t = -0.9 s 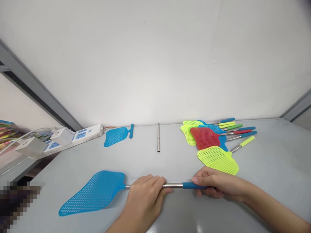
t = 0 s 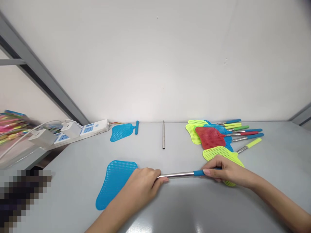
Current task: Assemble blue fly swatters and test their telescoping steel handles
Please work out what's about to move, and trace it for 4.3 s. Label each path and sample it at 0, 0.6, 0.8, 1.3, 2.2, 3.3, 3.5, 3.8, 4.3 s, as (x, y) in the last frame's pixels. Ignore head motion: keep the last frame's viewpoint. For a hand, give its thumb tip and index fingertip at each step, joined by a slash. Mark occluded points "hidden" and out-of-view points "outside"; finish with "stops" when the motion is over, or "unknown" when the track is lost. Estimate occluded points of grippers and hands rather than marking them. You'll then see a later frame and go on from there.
blue fly swatter with steel handle: (160, 177) (163, 179) (166, 180) (164, 183) (164, 174) (164, 177) (167, 181) (170, 185) (173, 186)
left hand: (166, 176)/(156, 186) (170, 179)/(159, 187) (170, 182)/(161, 189) (173, 183)/(162, 191) (170, 176)/(175, 173) (170, 178)/(159, 188) (171, 182)/(161, 192) (173, 186)/(164, 195) (177, 190)/(167, 196)
right hand: (204, 174)/(221, 180) (207, 174)/(210, 188) (206, 174)/(209, 189) (201, 177)/(203, 194) (201, 174)/(204, 180) (208, 171)/(223, 179) (208, 175)/(218, 185) (210, 179)/(221, 193) (205, 179)/(214, 199)

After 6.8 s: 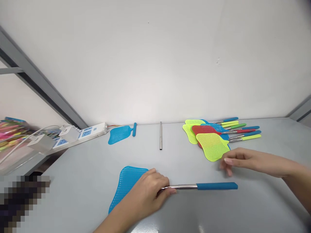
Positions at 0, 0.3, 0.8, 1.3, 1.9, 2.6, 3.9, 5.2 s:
neon yellow fly swatter: (224, 144) (223, 142) (222, 135) (223, 139) (224, 142) (225, 147) stops
right hand: (227, 161)/(229, 174) (222, 152)/(223, 164) (222, 140)/(221, 151) (218, 139)/(219, 150) (217, 141)/(216, 150) (216, 144)/(219, 154) (200, 179)/(205, 191) (204, 173)/(210, 181)

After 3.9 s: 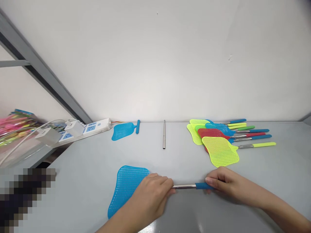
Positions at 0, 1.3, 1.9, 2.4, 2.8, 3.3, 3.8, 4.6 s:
blue fly swatter with steel handle: (174, 186) (176, 188) (177, 190) (172, 184) (174, 188) (173, 188) (176, 194) (177, 191)
left hand: (172, 190)/(168, 198) (172, 192)/(165, 201) (175, 194)/(168, 202) (171, 186)/(163, 195) (173, 190)/(168, 197) (170, 194)/(161, 198) (171, 197)/(165, 205) (174, 195)/(163, 203)
right hand: (204, 181)/(208, 194) (208, 175)/(214, 184) (205, 182)/(218, 203) (204, 183)/(212, 196) (203, 182)/(211, 203) (206, 175)/(217, 187) (206, 179)/(218, 197) (204, 185)/(212, 196)

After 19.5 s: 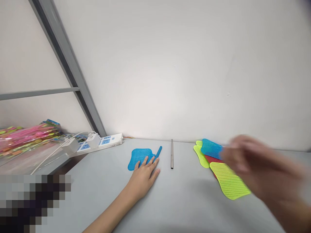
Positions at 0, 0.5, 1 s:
blue mesh swatter head: (140, 156) (143, 162) (144, 164)
blue handle grip: (157, 151) (161, 156) (162, 158)
telescoping steel rod: (172, 154) (172, 154) (183, 170)
right hand: (214, 150)/(203, 156) (175, 162)/(170, 160) (182, 166)/(186, 176)

